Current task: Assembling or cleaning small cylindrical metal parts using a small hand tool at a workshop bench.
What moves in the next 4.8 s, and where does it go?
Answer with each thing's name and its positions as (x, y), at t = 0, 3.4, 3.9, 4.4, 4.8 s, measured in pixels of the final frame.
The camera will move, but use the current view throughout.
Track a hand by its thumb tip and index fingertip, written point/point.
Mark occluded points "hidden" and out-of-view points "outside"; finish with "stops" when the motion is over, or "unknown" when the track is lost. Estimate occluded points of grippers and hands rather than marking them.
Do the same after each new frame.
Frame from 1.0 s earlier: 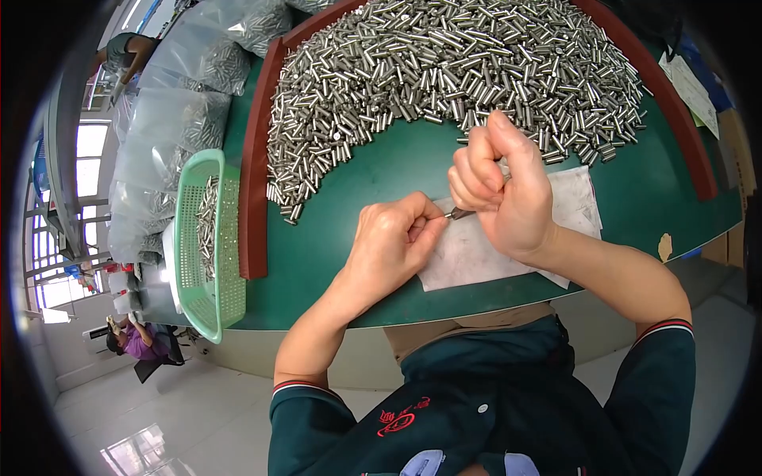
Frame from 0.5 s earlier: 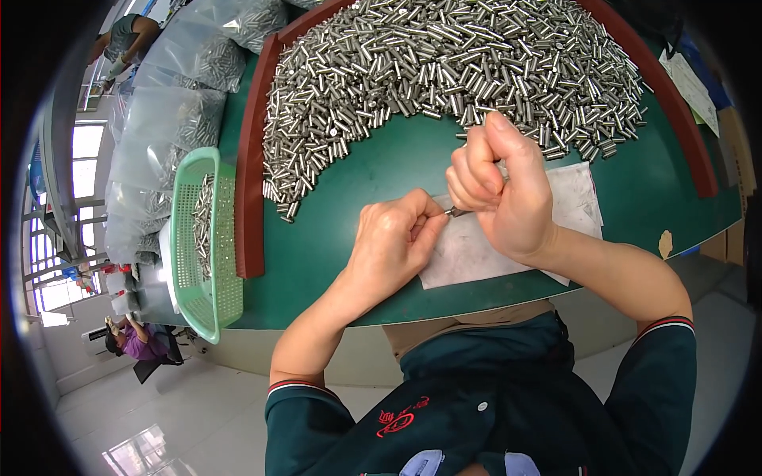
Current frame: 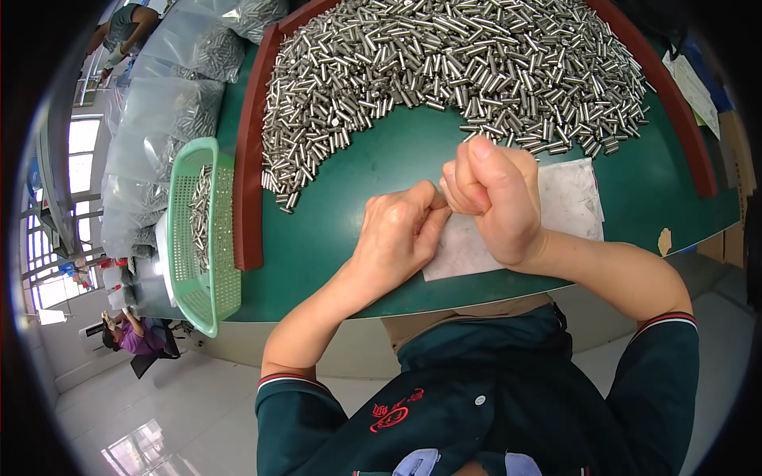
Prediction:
small steel cylinder: hidden hidden hidden (357, 133) (384, 145)
left hand: (441, 210)/(430, 213) (302, 132)/(311, 152) (346, 144)/(341, 148) (347, 140)/(352, 138) (372, 151)/(381, 150)

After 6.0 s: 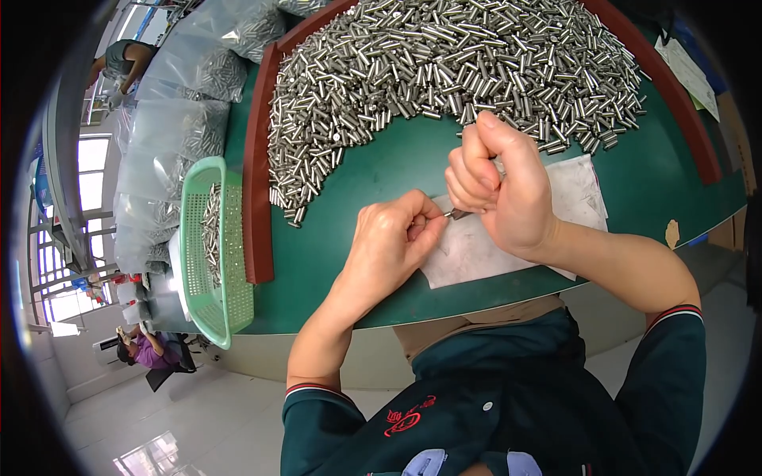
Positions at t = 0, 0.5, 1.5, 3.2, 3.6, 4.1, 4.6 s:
small steel cylinder: (446, 214) (448, 215) (373, 158) hidden hidden hidden hidden
small steel cylinder: hidden hidden hidden (378, 158) (438, 197) (449, 210) (448, 211)
left hand: (433, 222)/(425, 222) (437, 221)/(425, 224) (359, 159)/(375, 150) (371, 158)/(386, 156) (429, 204)/(424, 202) (437, 216)/(429, 218) (434, 218)/(425, 221)

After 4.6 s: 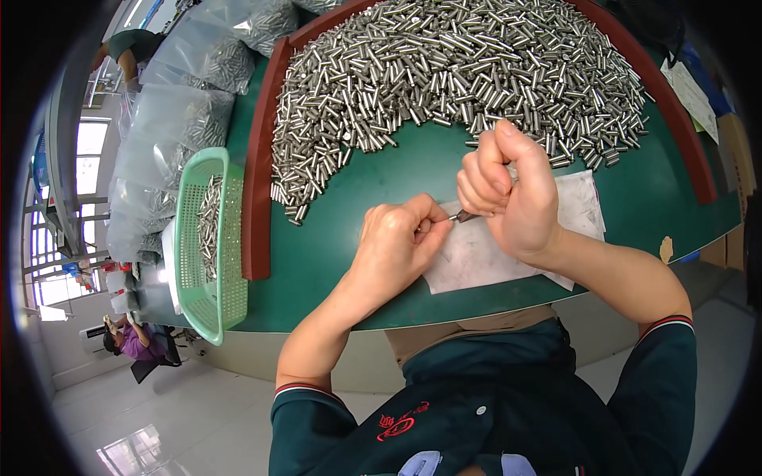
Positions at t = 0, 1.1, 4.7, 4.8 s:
small steel cylinder: (452, 218) (400, 177) hidden hidden
left hand: (438, 224)/(429, 226) (391, 169)/(407, 167) (367, 146)/(386, 153) (371, 148)/(388, 156)

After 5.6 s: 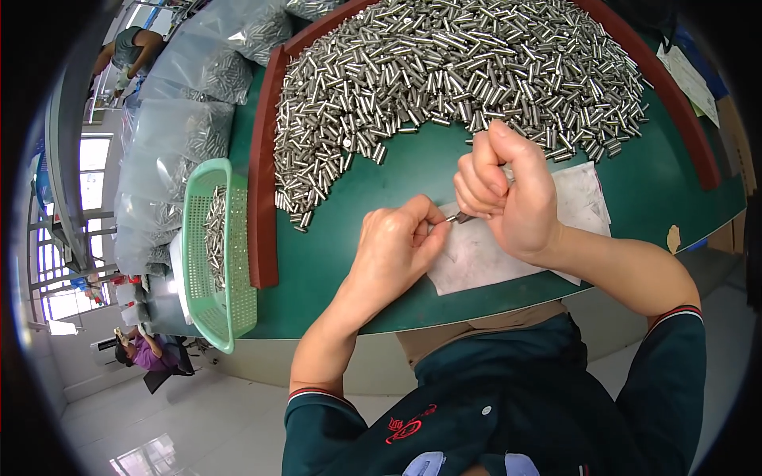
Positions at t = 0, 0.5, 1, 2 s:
small steel cylinder: (451, 219) (450, 219) (450, 219) (405, 182)
left hand: (437, 226)/(428, 229) (436, 226)/(427, 230) (438, 226)/(429, 230) (395, 180)/(411, 172)

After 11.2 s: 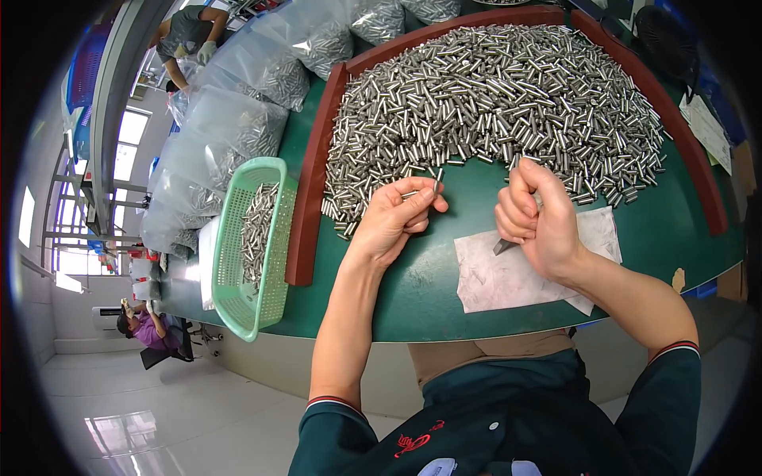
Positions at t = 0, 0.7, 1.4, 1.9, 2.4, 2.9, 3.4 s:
small steel cylinder: (437, 182) (482, 247) (481, 246) (480, 240) (419, 189) hidden hidden
small steel cylinder: hidden hidden hidden hidden hidden (416, 197) (429, 187)
left hand: (427, 189)/(436, 191) (471, 253)/(462, 250) (473, 251)/(464, 251) (468, 239)/(460, 241) (407, 181)/(427, 183) (411, 202)/(407, 197) (419, 191)/(424, 190)

